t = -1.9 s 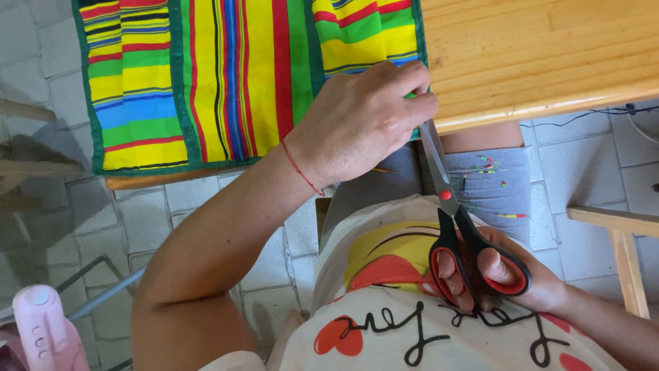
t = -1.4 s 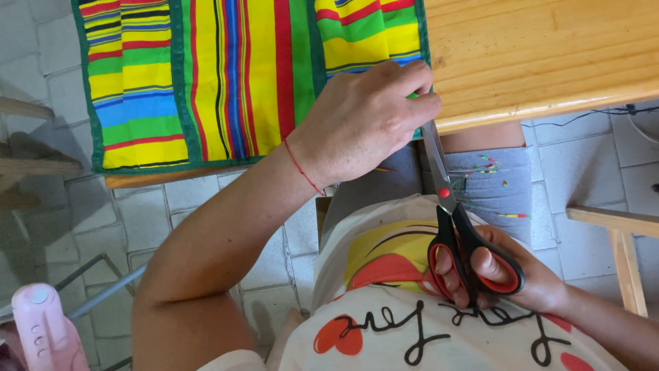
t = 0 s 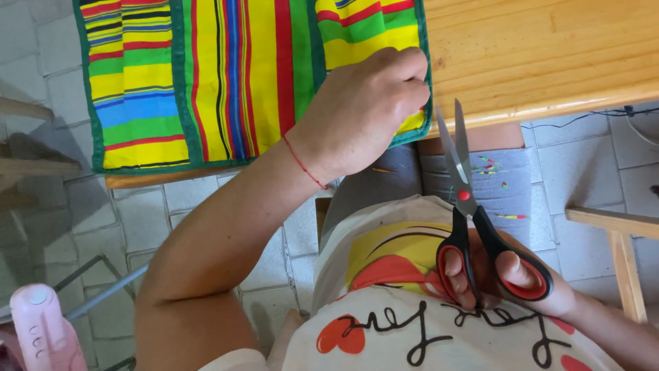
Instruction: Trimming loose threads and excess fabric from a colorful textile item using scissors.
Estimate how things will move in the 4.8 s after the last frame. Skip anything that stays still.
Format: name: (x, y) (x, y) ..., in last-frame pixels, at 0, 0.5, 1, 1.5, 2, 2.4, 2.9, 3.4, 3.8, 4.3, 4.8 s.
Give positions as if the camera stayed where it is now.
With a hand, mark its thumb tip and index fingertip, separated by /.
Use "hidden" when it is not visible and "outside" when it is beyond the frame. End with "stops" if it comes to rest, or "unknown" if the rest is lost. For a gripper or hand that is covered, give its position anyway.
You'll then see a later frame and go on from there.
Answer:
black and red scissors: (465, 201) (455, 203) (447, 200) (536, 163) (591, 147) (613, 109) (609, 101) (615, 88) (600, 88) (602, 103) (599, 92)
colorful striped fabric organizer: (254, 67) (253, 66) (253, 66) (254, 18) outside (292, 16) outside outside outside outside outside
left hand: (403, 105)/(400, 109) (403, 94)/(409, 100) (404, 102)/(412, 102) (357, 16)/outside (410, 166)/(444, 115) outside outside outside outside outside outside
right hand: (512, 263)/(450, 266) (503, 260)/(454, 276) (489, 259)/(446, 271) (551, 227)/(494, 226) (594, 212)/(530, 206) (620, 168)/(555, 171) (598, 151)/(545, 156) (597, 139)/(552, 145) (581, 144)/(537, 149) (559, 156)/(555, 149) (554, 153)/(555, 135)

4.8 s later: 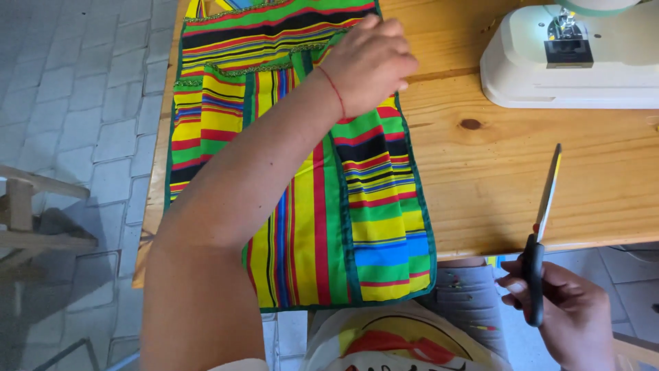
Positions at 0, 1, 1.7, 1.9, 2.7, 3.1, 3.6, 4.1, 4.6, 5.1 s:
black and red scissors: (536, 234) (487, 276) (450, 269) (439, 254) (422, 242) (420, 237) (419, 236) (445, 237) (429, 249) (438, 249)
colorful striped fabric organizer: (301, 144) (276, 156) stops
left hand: (399, 83)/(400, 66) (390, 178)/(394, 168) (386, 155)/(378, 168) (392, 160)/(382, 166) (392, 163)/(384, 164) (393, 163)/(384, 164) (393, 164)/(385, 164) (384, 162)/(395, 158) (388, 163)/(389, 166) (389, 163)/(393, 170)
right hand: (509, 282)/(510, 265) (482, 337)/(472, 326) (485, 321)/(445, 331) (478, 306)/(434, 320) (458, 288)/(423, 307) (455, 283)/(421, 303) (450, 281)/(419, 301) (473, 291)/(439, 304) (462, 296)/(430, 314) (470, 300)/(435, 316)

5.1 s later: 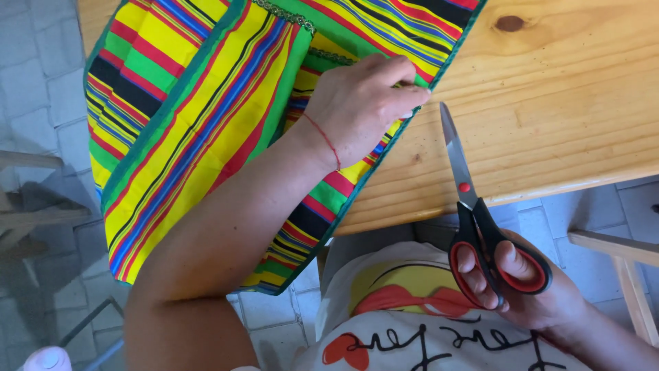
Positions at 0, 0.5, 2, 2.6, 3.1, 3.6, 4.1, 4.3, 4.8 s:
black and red scissors: (466, 194) (466, 196) (446, 181) (446, 190) (443, 184) (452, 184) (500, 170) (480, 177) (459, 181)
left hand: (402, 92)/(408, 101) (419, 100)/(412, 105) (406, 85)/(401, 94) (403, 82)/(400, 94) (407, 85)/(400, 94) (403, 68)/(402, 80) (393, 95)/(385, 106) (394, 85)/(394, 92) (385, 93)/(380, 103)
right hand: (511, 252)/(463, 266) (509, 252)/(463, 268) (499, 237)/(451, 257) (504, 242)/(450, 263) (497, 237)/(447, 258) (507, 242)/(454, 258) (538, 231)/(477, 242) (526, 238)/(469, 253) (502, 241)/(450, 257)

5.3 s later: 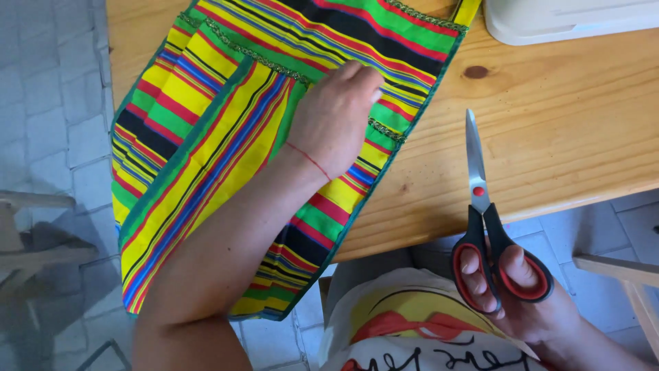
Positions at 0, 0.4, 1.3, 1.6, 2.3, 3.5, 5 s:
black and red scissors: (480, 198) (505, 197) (581, 183) (593, 186) (627, 199) (534, 191) (552, 177)
colorful striped fabric organizer: (268, 129) (268, 124) (317, 114) (321, 113) (339, 113) (345, 114) (336, 112)
left hand: (367, 98)/(370, 102) (385, 76)/(388, 81) (531, 109)/(523, 62) (533, 58)/(536, 59) (503, 141)/(481, 131) (516, 99)/(509, 103) (518, 105)/(514, 115)
right hand: (519, 256)/(468, 270) (545, 254)/(488, 265) (612, 239)/(541, 244) (622, 244)/(549, 247) (649, 262)/(572, 259) (573, 246)/(516, 259) (584, 233)/(552, 245)

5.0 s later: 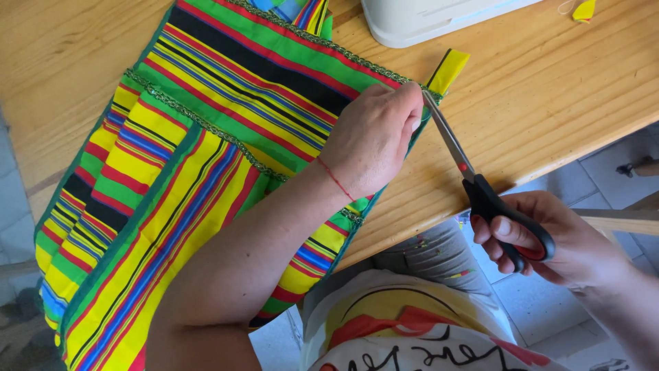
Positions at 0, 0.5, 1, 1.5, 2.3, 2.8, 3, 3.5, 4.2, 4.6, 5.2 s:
black and red scissors: (467, 172) (526, 169) (485, 182) (459, 174) (464, 184) (456, 172) (455, 172) (512, 169) (527, 147) (513, 130) (507, 128)
left hand: (412, 113)/(409, 125) (434, 90)/(442, 98) (420, 77)/(416, 92) (422, 81)/(417, 94) (424, 78)/(419, 93) (426, 80)/(421, 96) (425, 78)/(419, 96) (445, 106)/(428, 79) (407, 98)/(406, 60) (406, 93)/(411, 50) (407, 95)/(415, 49)
right hand: (500, 227)/(481, 238) (546, 229)/(505, 236) (532, 237)/(483, 254) (504, 220)/(458, 242) (515, 232)/(461, 255) (496, 219)/(452, 242) (495, 220)/(455, 243) (544, 228)/(491, 237) (540, 202)/(547, 206) (553, 170)/(565, 159) (546, 163)/(571, 165)

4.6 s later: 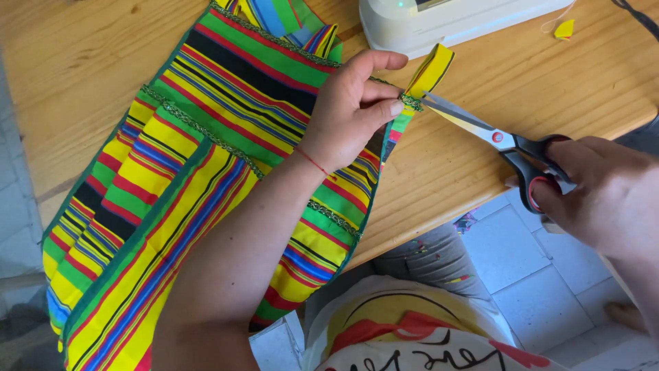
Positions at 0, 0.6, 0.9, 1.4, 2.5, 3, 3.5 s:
black and red scissors: (502, 140) (496, 138) (496, 137) (502, 142) (493, 138) (492, 137) (523, 117)
right hand: (542, 177)/(551, 167) (534, 170)/(557, 171) (535, 168)/(553, 173) (540, 180)/(559, 181) (539, 179)/(538, 178) (538, 171)/(540, 176) (549, 174)/(559, 180)

